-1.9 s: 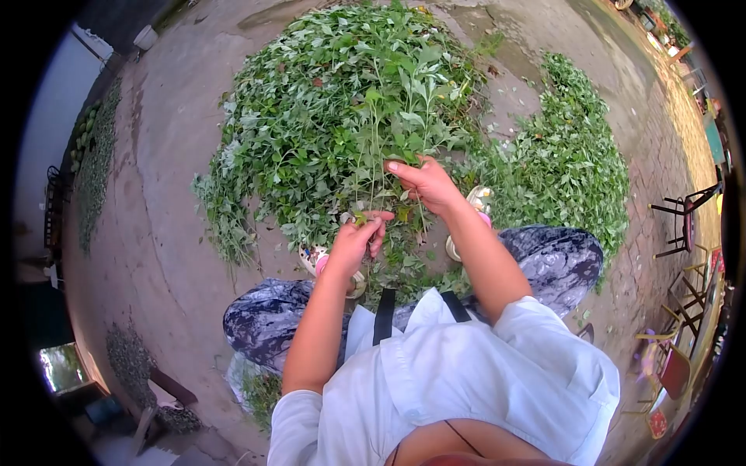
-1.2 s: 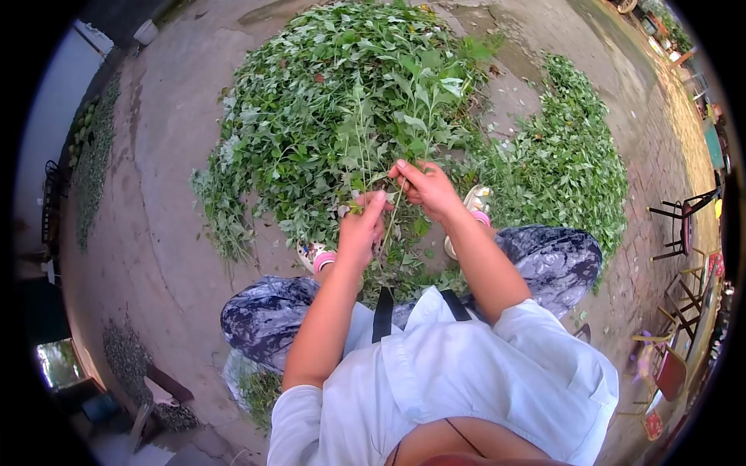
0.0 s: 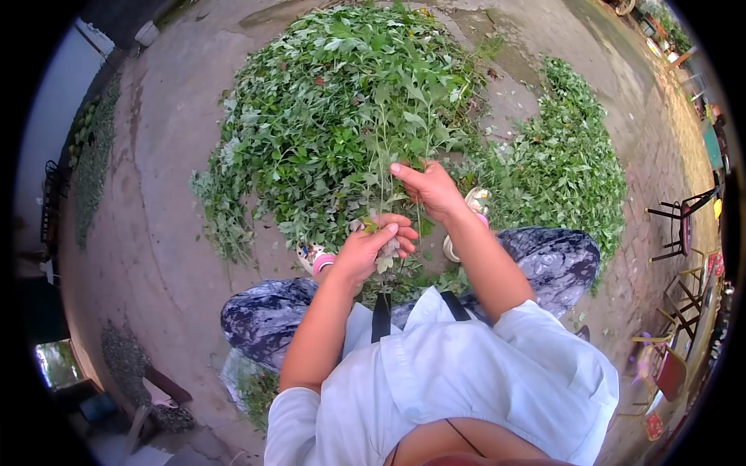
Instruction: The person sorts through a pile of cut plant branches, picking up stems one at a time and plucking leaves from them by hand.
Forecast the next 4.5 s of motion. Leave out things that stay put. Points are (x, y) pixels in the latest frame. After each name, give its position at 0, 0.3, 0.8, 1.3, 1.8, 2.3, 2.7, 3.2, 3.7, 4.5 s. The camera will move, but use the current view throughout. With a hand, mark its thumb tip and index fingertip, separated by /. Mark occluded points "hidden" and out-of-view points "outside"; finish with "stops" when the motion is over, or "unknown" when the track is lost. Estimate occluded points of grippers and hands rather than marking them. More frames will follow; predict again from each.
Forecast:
bunch of leafy green stems: (403, 130) (407, 128) (429, 124) (394, 142) (471, 116) (408, 134) (401, 139) (400, 143) (396, 136) (358, 167)
handful of plucked leaves: (385, 247) (385, 245) (385, 238) hidden hidden hidden hidden (347, 254) hidden hidden
left hand: (394, 223)/(404, 222) (386, 215)/(396, 210) (389, 213)/(392, 228) (394, 223)/(392, 242) (379, 261)/(375, 276) (389, 192)/(399, 204) (383, 195)/(394, 200) (348, 230)/(342, 240) (213, 381)/(213, 383) (340, 253)/(333, 242)
right hand: (397, 165)/(395, 169) (392, 172)/(395, 175) (412, 157)/(413, 163) (375, 190)/(375, 193) (449, 130)/(448, 130) (399, 182)/(395, 178) (387, 187)/(383, 189) (385, 183)/(379, 185) (387, 170)/(376, 176) (344, 204)/(344, 205)

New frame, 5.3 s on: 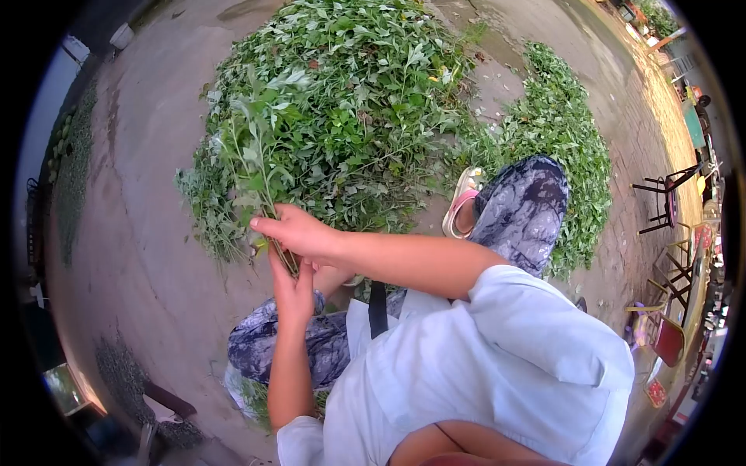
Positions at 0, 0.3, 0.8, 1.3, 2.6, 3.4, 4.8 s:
bunch of leafy green stems: (259, 175) (158, 190) hidden hidden hidden hidden hidden
long pale leafy stems: hidden (400, 153) (393, 140) (458, 126) (438, 107) (461, 107) (420, 79)
left hand: (308, 254)/(276, 233) (180, 235)/(180, 234) (296, 195)/(285, 169) (360, 207)/(353, 220) (361, 128)/(365, 132) (380, 181)/(377, 197) (377, 165)/(380, 184)
right hand: (253, 223)/(253, 224) (348, 175)/(347, 183) (377, 144)/(370, 151) (481, 112)/(472, 116) (428, 105)/(425, 113) (456, 105)/(453, 108) (412, 82)/(403, 81)

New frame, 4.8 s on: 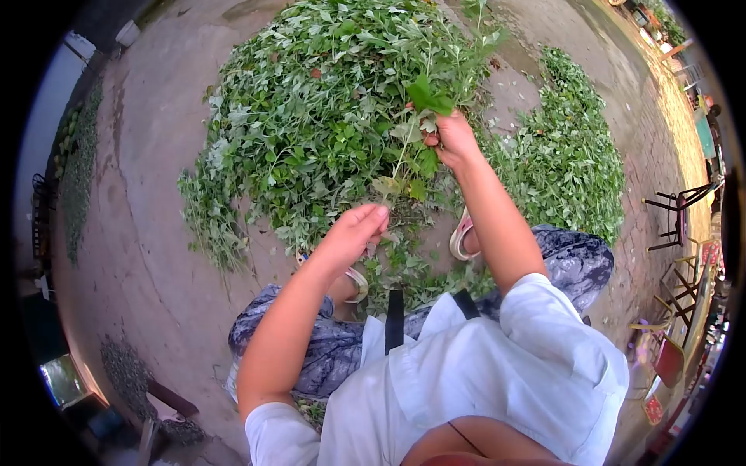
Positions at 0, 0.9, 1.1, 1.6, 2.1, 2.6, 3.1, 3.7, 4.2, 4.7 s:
long pale leafy stems: (437, 99) (401, 132) (406, 120) (375, 95) (173, 218) hidden hidden hidden hidden hidden
short silvery leafy sprig: hidden hidden hidden hidden hidden hidden (363, 139) (520, 129) hidden hidden
handful of plucked leaves: (373, 242) (309, 221) (317, 227) (301, 288) (313, 277) (324, 266) (347, 260) (379, 251) hidden hidden
left hand: (384, 207)/(387, 227) (307, 201)/(301, 208) (317, 210)/(321, 212) (305, 268)/(305, 283) (302, 281)/(291, 297) (317, 254)/(325, 260) (332, 203)/(338, 211) (383, 229)/(380, 249) (363, 202)/(359, 224) (379, 208)/(377, 223)
right hand: (427, 102)/(417, 101) (380, 139)/(380, 146) (385, 128)/(384, 136) (363, 96)/(361, 100) (227, 154)/(233, 155) (365, 170)/(371, 164) (359, 157)/(356, 170) (512, 131)/(504, 134) (410, 162)/(411, 168) (386, 185)/(377, 194)

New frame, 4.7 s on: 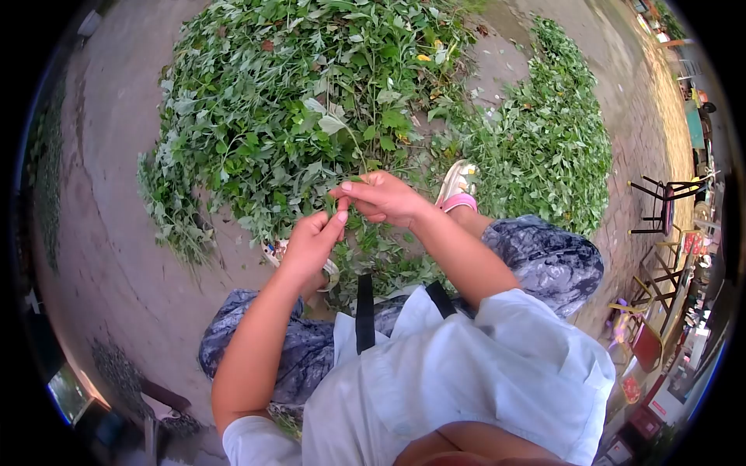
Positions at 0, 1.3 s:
left hand: (340, 213)/(339, 229) (306, 198)/(303, 207)
right hand: (347, 188)/(338, 197) (383, 106)/(384, 105)

